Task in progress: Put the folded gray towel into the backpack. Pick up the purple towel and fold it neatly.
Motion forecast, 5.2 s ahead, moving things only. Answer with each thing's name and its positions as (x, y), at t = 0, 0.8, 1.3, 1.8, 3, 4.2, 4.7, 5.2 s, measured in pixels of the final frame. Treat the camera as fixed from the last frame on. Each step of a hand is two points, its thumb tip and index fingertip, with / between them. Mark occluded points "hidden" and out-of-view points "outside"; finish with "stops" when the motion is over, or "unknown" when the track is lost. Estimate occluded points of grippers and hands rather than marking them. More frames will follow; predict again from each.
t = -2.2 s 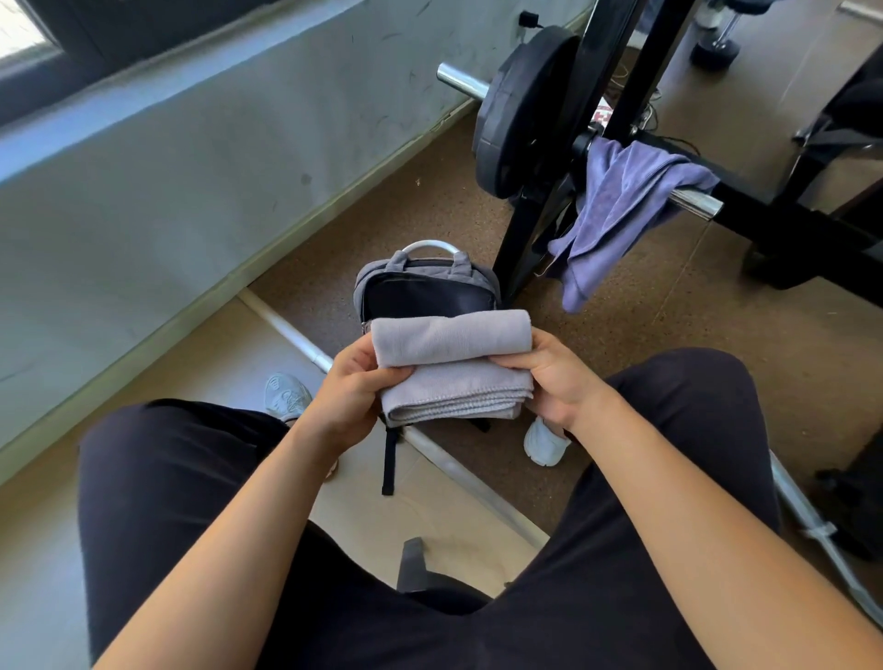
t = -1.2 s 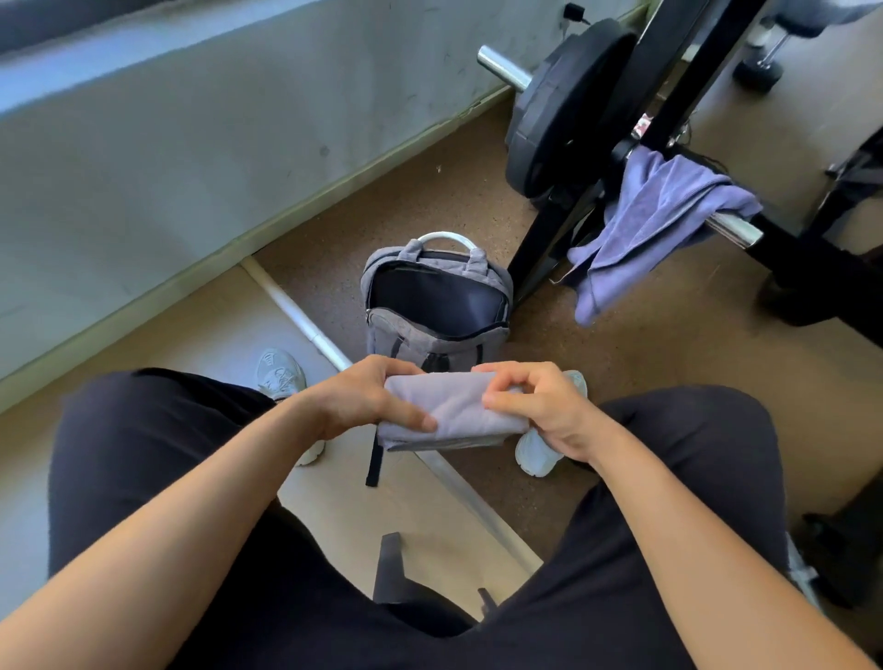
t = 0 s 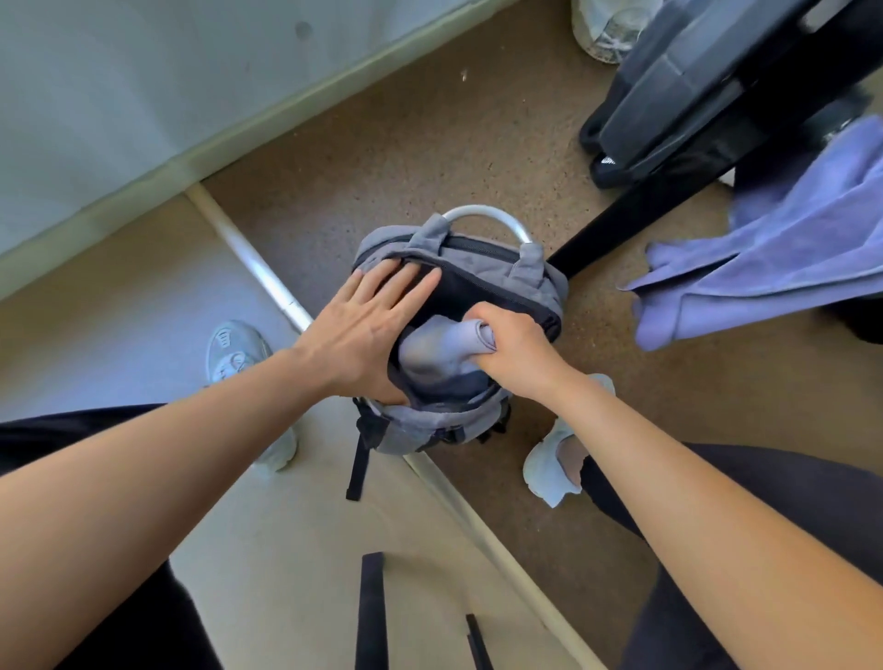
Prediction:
gray towel: (444, 347) (485, 360) (485, 360) (485, 360) (485, 360) hidden hidden hidden
purple towel: (786, 256) (786, 256) (786, 256) (830, 236) outside (550, 501) (462, 495) (433, 454)
left hand: (417, 401)/(429, 273) (452, 335)/(455, 311) (619, 347)/(633, 354) (815, 283)/(829, 281) outside (582, 491)/(620, 505) (343, 494)/(352, 527) (273, 461)/(208, 486)
right hand: (480, 358)/(465, 332) (561, 348)/(556, 334) (832, 294)/(841, 298) outside outside (628, 577)/(645, 544) (565, 564)/(590, 564) (649, 484)/(664, 509)

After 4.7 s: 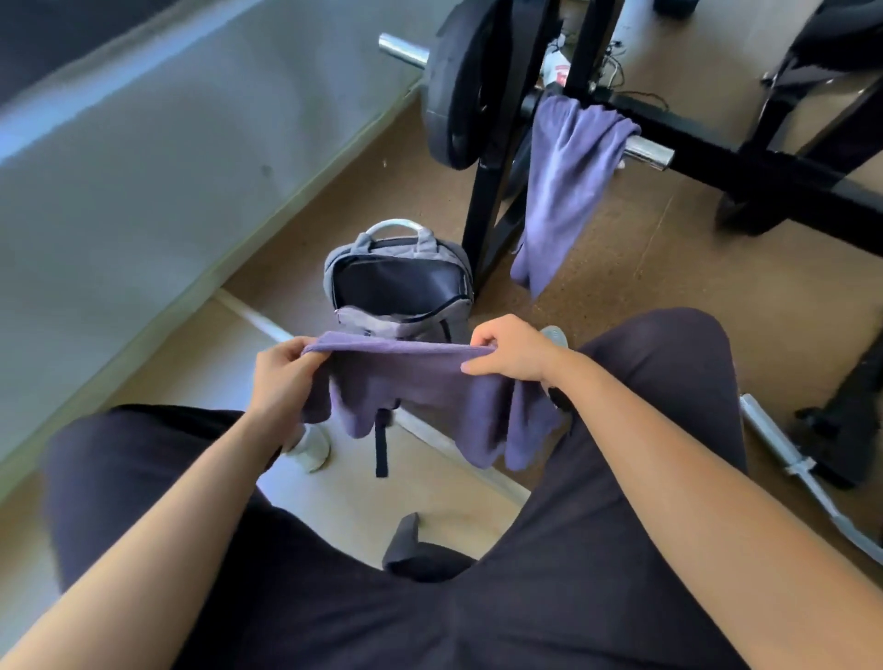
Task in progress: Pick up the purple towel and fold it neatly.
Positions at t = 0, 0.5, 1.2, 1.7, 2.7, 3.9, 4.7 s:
purple towel: (421, 384) (399, 371) (405, 342) (430, 399) (411, 390) (392, 408) (405, 402)
left hand: (324, 353)/(332, 364) (290, 363)/(258, 377) (261, 337)/(248, 344) (376, 348)/(377, 368) (404, 366)/(412, 339) (378, 364)/(390, 340) (373, 355)/(388, 341)
right hand: (464, 367)/(481, 366) (517, 324)/(523, 330) (522, 290)/(527, 305) (449, 346)/(463, 364) (419, 370)/(420, 339) (402, 395)/(405, 377) (414, 360)/(402, 364)

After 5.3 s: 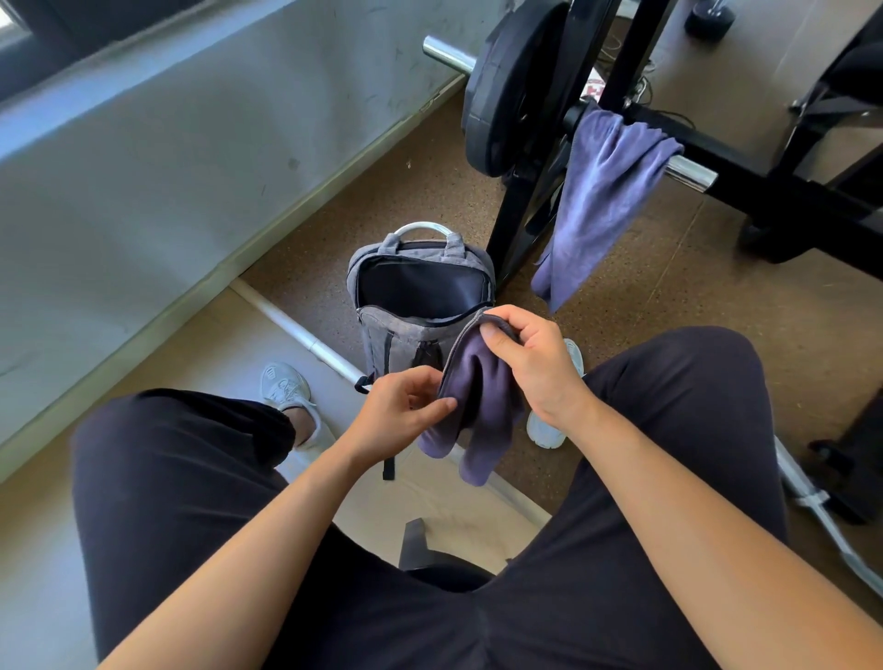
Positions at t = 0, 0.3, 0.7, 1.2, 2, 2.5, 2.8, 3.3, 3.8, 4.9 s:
purple towel: (477, 394) (473, 394) (490, 377) (510, 348) (506, 358) (479, 392) (486, 395) (502, 377) (521, 368) (441, 384)
left hand: (451, 401)/(451, 395) (430, 375)/(446, 380) (443, 407)/(432, 417) (405, 378)/(412, 381) (455, 392)/(435, 417) (452, 378)/(453, 387) (464, 407)/(462, 405) (422, 402)/(456, 392) (465, 425)/(448, 431) (388, 345)/(359, 377)
right hand: (483, 329)/(473, 328) (478, 347)/(481, 338) (528, 296)/(538, 330) (585, 274)/(571, 293) (548, 282)/(533, 297) (506, 309)/(494, 329) (505, 307)/(493, 328) (544, 281)/(531, 299) (569, 271)/(553, 284) (501, 341)/(509, 365)

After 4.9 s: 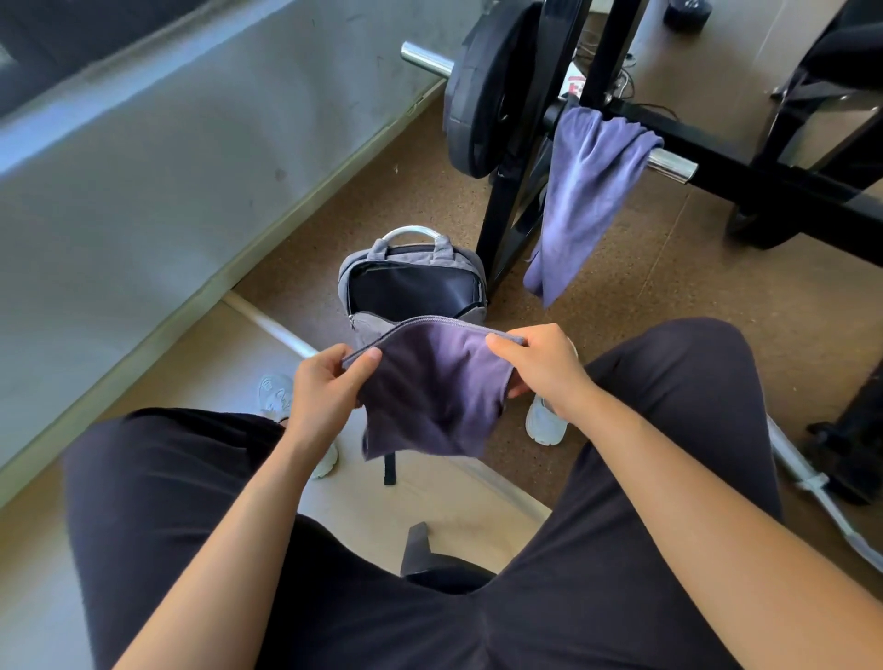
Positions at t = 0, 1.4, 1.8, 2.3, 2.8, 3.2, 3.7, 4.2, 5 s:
purple towel: (433, 387) (435, 404) (443, 396) (437, 402) (445, 390) (478, 377) (487, 354) (492, 361) (515, 350)
left hand: (378, 351)/(352, 384) (414, 403)/(422, 376) (417, 396)/(445, 379) (426, 375)/(447, 375) (410, 418)/(407, 423) (418, 450)/(428, 435) (410, 428)/(414, 417) (423, 430)/(406, 430) (479, 444)/(472, 395)
right hand: (491, 341)/(500, 364) (453, 370)/(442, 366) (471, 350)/(459, 348) (463, 358)/(448, 355) (489, 345)/(474, 341) (538, 312)/(529, 313) (552, 296)/(542, 299) (555, 295)/(554, 297) (578, 296)/(573, 286)

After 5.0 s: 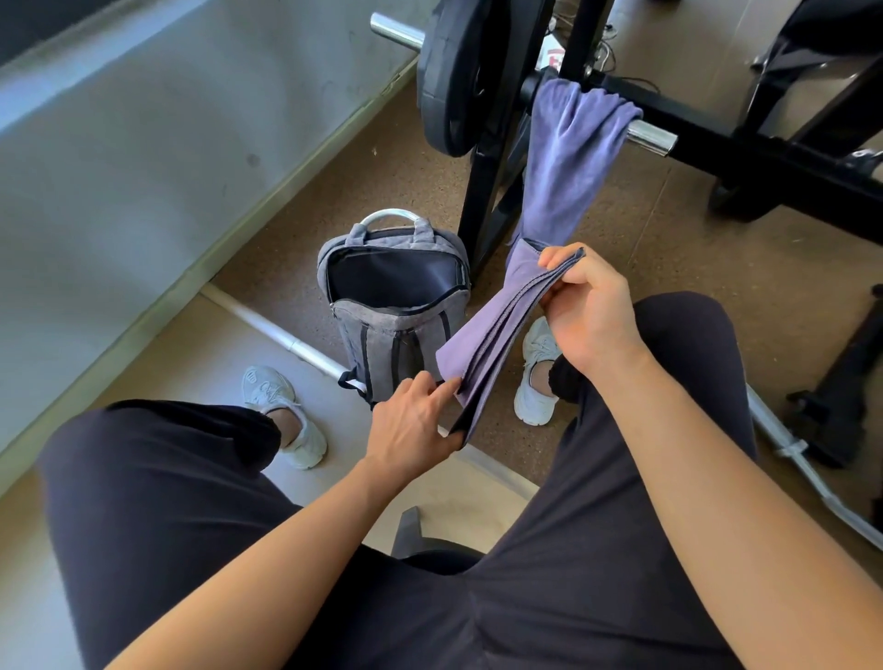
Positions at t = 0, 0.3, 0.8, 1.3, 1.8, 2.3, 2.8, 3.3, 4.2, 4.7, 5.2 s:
purple towel: (497, 332) (498, 330) (493, 331) (468, 332) (422, 346) (441, 342) (435, 361) (445, 368) (429, 357) (448, 348) (435, 337)
left hand: (464, 428)/(456, 379) (466, 428)/(453, 385) (436, 404)/(414, 400) (364, 377)/(354, 374) (296, 302)/(337, 323) (341, 323)/(348, 327) (420, 337)/(426, 327) (401, 341)/(414, 309) (410, 359)/(387, 340) (448, 376)/(443, 336) (419, 348)/(407, 320)
right hand: (557, 274)/(552, 264) (560, 274)/(556, 264) (571, 271)/(568, 264) (561, 261)/(562, 277) (524, 271)/(527, 291) (530, 274)/(530, 292) (440, 308)/(437, 317) (435, 357)/(438, 323) (442, 356)/(449, 328) (450, 363)/(445, 345) (440, 318)/(426, 316)

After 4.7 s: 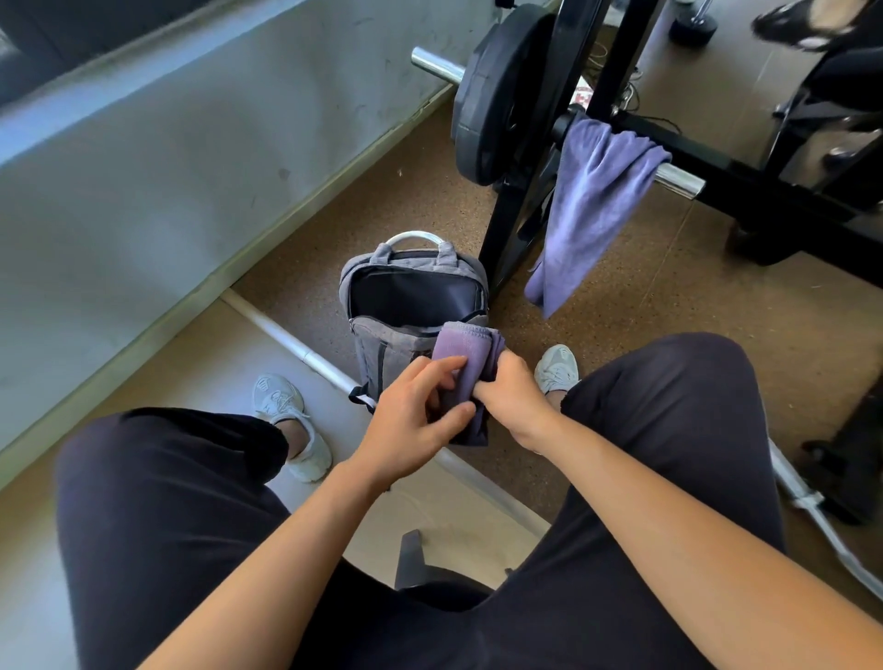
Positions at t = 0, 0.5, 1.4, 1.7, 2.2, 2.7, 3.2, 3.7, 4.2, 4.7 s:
purple towel: (466, 373) (455, 362) (440, 358) (424, 293) (427, 312) (434, 326) stops
purple towel: (593, 203) (593, 203) (593, 203) (593, 203) (593, 203) (593, 203) (593, 203) (593, 203) (590, 203) (513, 290)
left hand: (469, 403)/(465, 363) (441, 373)/(431, 344) (410, 370)/(415, 333) (395, 301)/(396, 270) (395, 317)/(393, 299) (403, 328)/(405, 301) (394, 313)/(404, 306) (447, 304)/(460, 301) (462, 317)/(476, 311) (494, 304)/(490, 287)
right hand: (469, 389)/(464, 371) (463, 344)/(448, 340) (475, 371)/(462, 350) (457, 293)/(449, 274) (454, 309)/(453, 299) (454, 338)/(454, 306) (466, 320)/(464, 308) (607, 190)/(629, 201) (615, 180)/(616, 188) (516, 255)/(520, 254)

